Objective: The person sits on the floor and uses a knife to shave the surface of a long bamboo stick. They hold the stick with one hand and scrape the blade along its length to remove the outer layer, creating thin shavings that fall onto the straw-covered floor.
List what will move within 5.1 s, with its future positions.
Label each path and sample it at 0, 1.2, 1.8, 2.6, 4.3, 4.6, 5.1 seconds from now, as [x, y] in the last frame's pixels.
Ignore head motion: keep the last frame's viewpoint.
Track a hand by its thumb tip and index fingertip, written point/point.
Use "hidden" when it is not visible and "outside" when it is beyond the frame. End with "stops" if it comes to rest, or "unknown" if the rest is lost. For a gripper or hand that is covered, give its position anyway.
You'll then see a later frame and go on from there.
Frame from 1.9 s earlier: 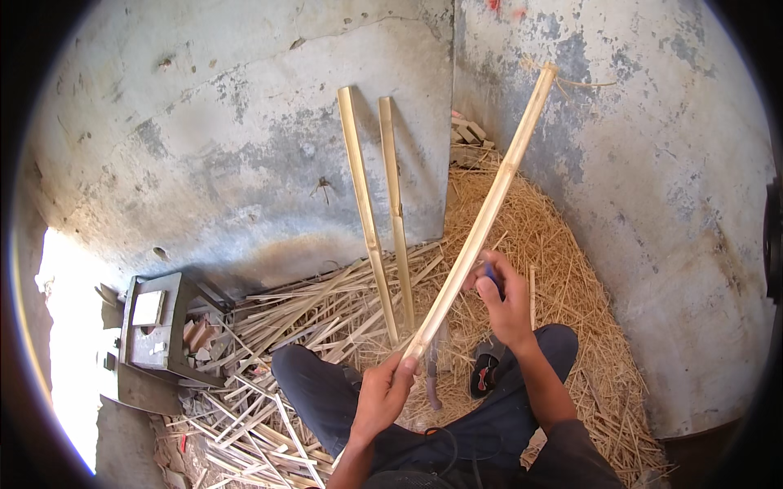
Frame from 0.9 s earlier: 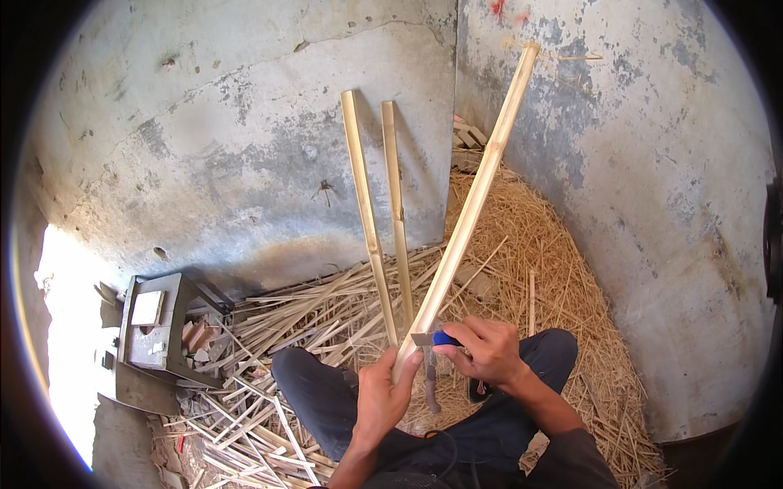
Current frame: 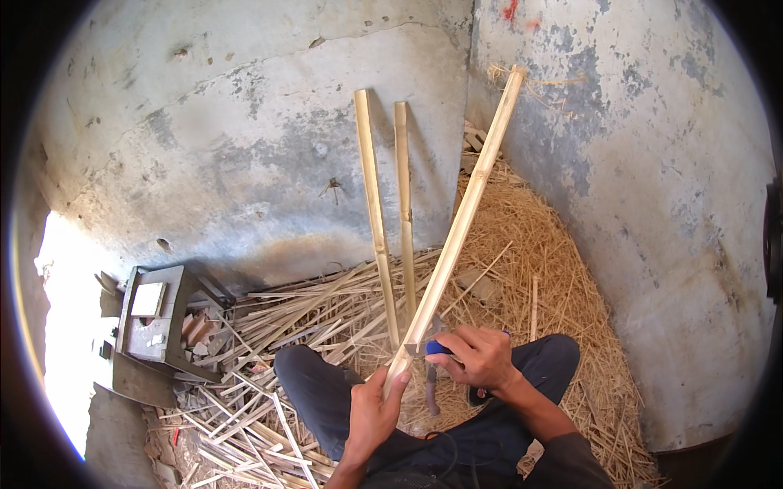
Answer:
long bamboo strip: [464, 221] [480, 219] [479, 219] [465, 268] [467, 279] [461, 302] [463, 290]
blue-handled knife: [433, 348] [438, 350] [439, 347] [539, 233] [526, 206] [522, 223] [504, 247]
left hand: [405, 374]/[399, 382] [426, 363]/[410, 370] [423, 361]/[409, 370] [404, 397]/[396, 405] [409, 394]/[402, 406] [393, 417]/[390, 438] [395, 389]/[402, 416]
right hand: [429, 357]/[441, 340] [430, 360]/[441, 341] [433, 356]/[443, 339] [532, 232]/[532, 232] [508, 214]/[513, 215] [510, 221]/[515, 223] [486, 244]/[476, 246]

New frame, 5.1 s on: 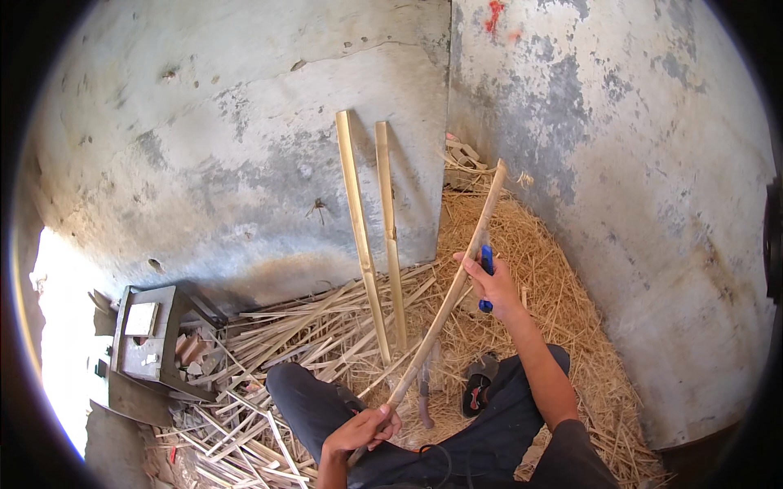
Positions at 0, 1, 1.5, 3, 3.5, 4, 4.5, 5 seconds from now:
long bamboo strip: [448, 306] [455, 289] [447, 280] [428, 289] [436, 301] [435, 328] [450, 340] [421, 339]
blue-handled knife: [487, 262] [488, 273] [450, 319] [495, 286] [438, 334] [484, 267] [535, 234] [520, 250]
left hand: [385, 404]/[394, 430] [435, 341]/[437, 340] [421, 343]/[422, 352] [396, 362]/[400, 381] [414, 363]/[404, 369] [407, 383]/[400, 390] [397, 416]/[393, 424] [383, 386]/[396, 413]
right hand: [468, 260]/[459, 262] [459, 290]/[454, 272] [443, 331]/[446, 308] [485, 287]/[489, 282] [431, 343]/[439, 328] [469, 273]/[474, 266] [518, 228]/[521, 236] [507, 246]/[495, 239]

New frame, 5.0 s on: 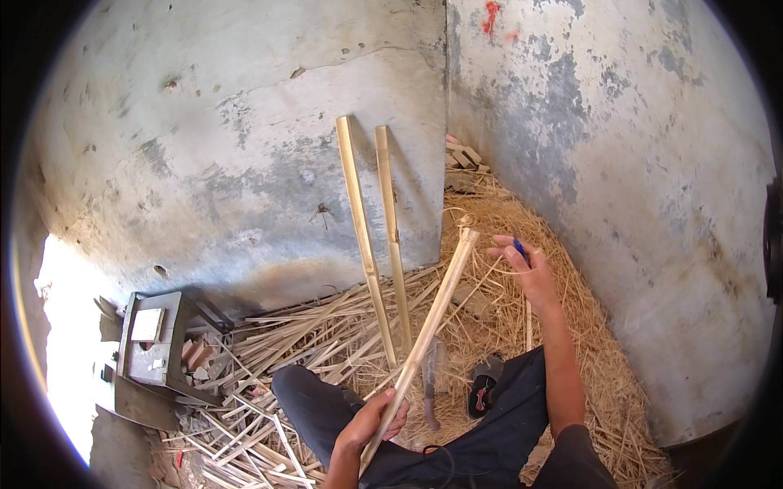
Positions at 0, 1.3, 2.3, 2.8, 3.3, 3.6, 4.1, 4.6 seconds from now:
long bamboo strip: [425, 340] [413, 360] [404, 355] [403, 354] [405, 355] [403, 350] [402, 351] [405, 343]
blue-handled knife: [520, 249] [486, 293] [457, 281] [455, 284] [487, 269] [471, 280] [472, 279] [479, 268]
left hand: [387, 387]/[400, 414] [370, 412]/[374, 434] [372, 409]/[377, 429] [376, 411]/[382, 430] [364, 410]/[370, 432] [368, 406]/[371, 429] [366, 408]/[368, 430] [368, 403]/[372, 425]
right hand: [506, 246]/[496, 239] [487, 305]/[481, 305] [460, 291]/[466, 280] [467, 289]/[457, 279] [469, 288]/[463, 285] [461, 287]/[460, 278] [472, 285]/[462, 279] [463, 272]/[462, 267]

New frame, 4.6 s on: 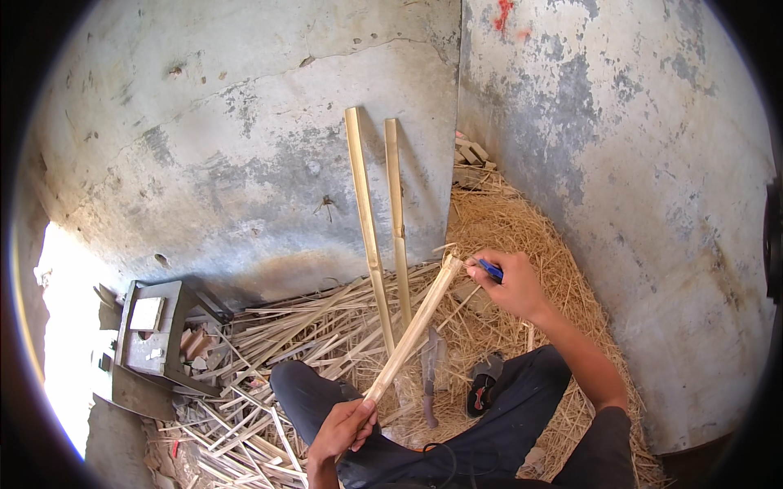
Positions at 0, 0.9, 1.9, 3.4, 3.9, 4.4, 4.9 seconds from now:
long bamboo strip: [409, 341] [387, 321] [435, 289] [434, 301] [431, 299] [438, 336] [436, 310]
blue-handled knife: [487, 268] [525, 242] [433, 354] [428, 356] [425, 353] [509, 268] [444, 345]
left hand: [369, 400]/[372, 423] [361, 382]/[372, 405] [401, 359]/[420, 373] [419, 365]/[408, 366] [412, 365]/[404, 367] [409, 392]/[401, 400] [405, 371]/[406, 391]
right hand: [471, 271]/[470, 265] [509, 249]/[518, 230] [429, 366]/[435, 344] [427, 368]/[431, 349] [425, 361]/[431, 344] [500, 269]/[509, 260] [441, 350]/[447, 332]

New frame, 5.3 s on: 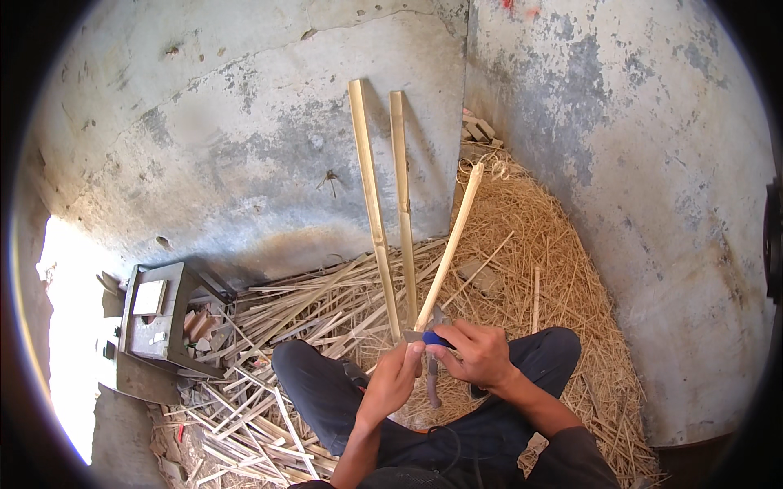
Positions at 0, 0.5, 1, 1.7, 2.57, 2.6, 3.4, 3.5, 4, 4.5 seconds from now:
long bamboo strip: [440, 274] [435, 275] [431, 323] [418, 317] [457, 300] [456, 300] [450, 275] [449, 274] [449, 291] [442, 287]
blue-handled knife: [432, 339] [429, 334] [488, 251] [470, 319] [488, 290] [486, 290] [438, 344] [437, 342] [482, 288] [443, 335]
left hand: [415, 342]/[418, 365] [412, 344]/[413, 365] [407, 375]/[404, 395] [401, 365]/[405, 375] [433, 362]/[433, 359] [433, 361]/[433, 357] [428, 349]/[425, 351] [425, 347]/[426, 350] [422, 356]/[420, 369] [417, 352]/[415, 358]
right hand: [431, 348]/[437, 329] [431, 340]/[437, 325] [482, 256]/[492, 244] [459, 333]/[449, 322] [454, 306]/[449, 288] [455, 304]/[451, 286] [436, 355]/[443, 333] [435, 353]/[442, 331] [468, 305]/[476, 290] [441, 343]/[447, 326]

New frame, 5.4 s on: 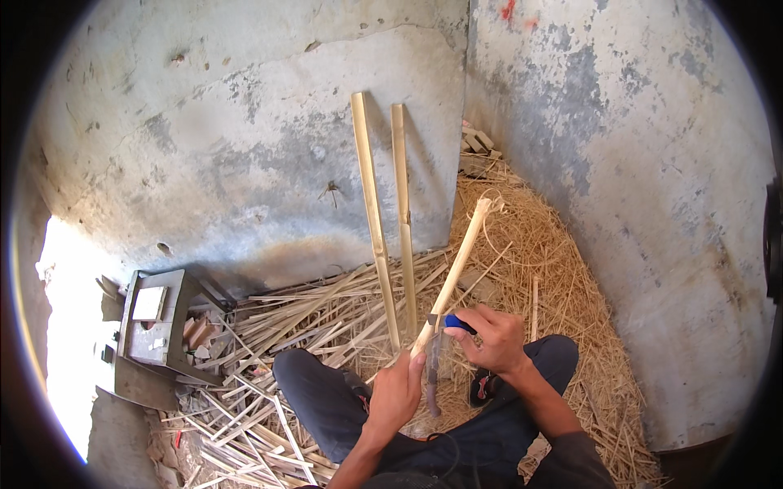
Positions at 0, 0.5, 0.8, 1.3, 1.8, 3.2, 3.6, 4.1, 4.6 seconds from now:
long bamboo strip: [444, 295] [436, 331] [436, 322] [446, 306] [455, 314] [446, 288] [440, 330] [445, 316] [445, 321]
blue-handled knife: [453, 322] [488, 265] [493, 266] [483, 285] [495, 287] [451, 320] [494, 258] [502, 258] [488, 263]
left hand: [421, 357]/[414, 367] [413, 382]/[408, 391] [414, 379]/[407, 387] [434, 354]/[429, 344] [432, 373]/[430, 360] [418, 367]/[418, 367] [414, 388]/[419, 386] [435, 361]/[427, 347] [428, 358]/[431, 369]
right hand: [447, 330]/[456, 317] [483, 270]/[493, 258] [486, 267]/[484, 265] [476, 289]/[475, 279] [470, 294]/[461, 285] [455, 318]/[466, 305] [488, 262]/[495, 253] [490, 262]/[493, 254] [482, 270]/[491, 258]

